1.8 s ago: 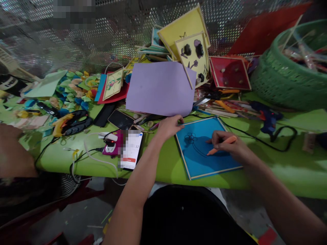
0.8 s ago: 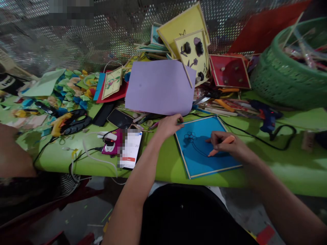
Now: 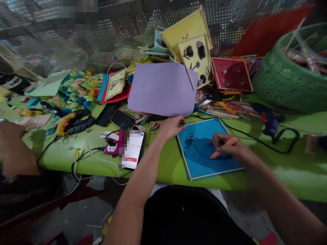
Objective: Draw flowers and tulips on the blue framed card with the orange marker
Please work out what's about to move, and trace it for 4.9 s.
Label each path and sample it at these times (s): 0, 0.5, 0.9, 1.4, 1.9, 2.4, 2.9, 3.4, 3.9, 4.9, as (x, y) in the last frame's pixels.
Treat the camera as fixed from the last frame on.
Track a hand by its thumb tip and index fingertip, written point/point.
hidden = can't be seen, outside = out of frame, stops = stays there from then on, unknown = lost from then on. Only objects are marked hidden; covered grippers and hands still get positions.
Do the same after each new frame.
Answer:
orange marker: (224, 148) (228, 136) (221, 146) (221, 148) (220, 148) (222, 152) (222, 154) (228, 156) (227, 156) (224, 156)
right hand: (212, 147)/(221, 149) (222, 134)/(219, 132) (218, 144)/(211, 143) (219, 143)/(209, 145) (214, 148)/(208, 149) (214, 149)/(215, 150) (213, 152)/(215, 154) (217, 153)/(221, 157) (216, 153)/(219, 157) (213, 153)/(218, 156)

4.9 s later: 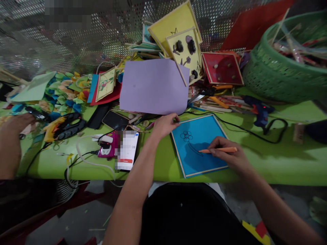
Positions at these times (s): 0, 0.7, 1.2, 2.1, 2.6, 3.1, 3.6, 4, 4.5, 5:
orange marker: (218, 150) (216, 149) (216, 146) (220, 144) (220, 146) (220, 148) (220, 150) (219, 149) (217, 151) (216, 153)
right hand: (208, 149)/(212, 152) (207, 147)/(210, 150) (207, 143)/(210, 147) (211, 140)/(214, 145) (211, 143)/(214, 147) (210, 146)/(214, 149) (209, 148)/(214, 152) (209, 146)/(213, 151) (208, 150)/(212, 150) (207, 152)/(212, 154)

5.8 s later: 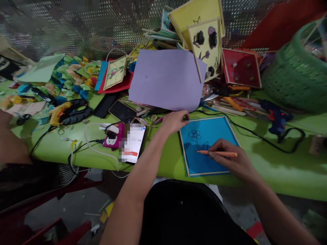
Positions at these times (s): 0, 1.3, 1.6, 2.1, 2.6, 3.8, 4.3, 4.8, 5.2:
orange marker: (217, 153) (208, 153) (211, 154) (217, 155) (223, 156) (253, 146) (251, 148) (247, 149) (222, 129)
blue framed card: (210, 146) (210, 146) (210, 146) (210, 146) (210, 146) (210, 146) (211, 150) (213, 158) (208, 150)
left hand: (187, 122)/(188, 119) (187, 123)/(189, 119) (187, 122)/(190, 120) (187, 123)/(189, 119) (187, 123)/(189, 120) (187, 122)/(187, 120) (184, 123)/(186, 121) (187, 129)/(188, 126) (187, 129)/(187, 125)
right hand: (208, 152)/(212, 154) (200, 151)/(203, 154) (202, 152)/(207, 155) (208, 154)/(213, 157) (214, 154)/(219, 157) (250, 141)/(248, 143) (249, 144)/(244, 144) (246, 145)/(236, 143) (216, 126)/(209, 129)

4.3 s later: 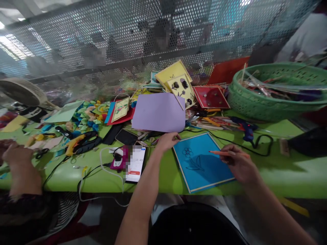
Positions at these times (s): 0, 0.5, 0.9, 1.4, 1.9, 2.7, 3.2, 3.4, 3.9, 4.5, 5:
orange marker: (229, 154) (228, 156) (203, 141) (199, 144) (197, 145) (195, 147) (195, 146) (195, 146) (196, 146) (195, 148) (194, 148)
blue framed card: (203, 162) (207, 169) (201, 162) (205, 169) (204, 166) stops
left hand: (178, 141)/(180, 140) (181, 146)/(182, 143) (181, 146)/(181, 143) (179, 146)/(181, 143) (178, 147)/(181, 145) (171, 131)/(169, 134) unknown
right hand: (226, 151)/(225, 152) (225, 153)/(220, 153) (198, 140)/(195, 143) (194, 143)/(192, 145) (191, 145)/(192, 145) (190, 145)/(191, 148) (190, 145)/(190, 148) (189, 145)/(190, 148) (190, 147)/(190, 147) (188, 148)/(192, 148) (187, 149)/(190, 149)

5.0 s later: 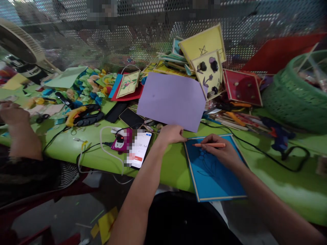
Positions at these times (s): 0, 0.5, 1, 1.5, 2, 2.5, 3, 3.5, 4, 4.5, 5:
orange marker: (209, 145) (210, 145) (209, 143) (210, 143) (211, 143) (212, 142) (213, 141) (213, 142) (213, 142) stops
right hand: (201, 144)/(203, 145) (200, 144)/(203, 145) (201, 143)/(203, 143) (202, 142)/(204, 142) (203, 142)/(206, 144) (204, 142)/(208, 143) (205, 141)/(208, 142) (205, 140)/(208, 142) (205, 141)/(208, 143) stops

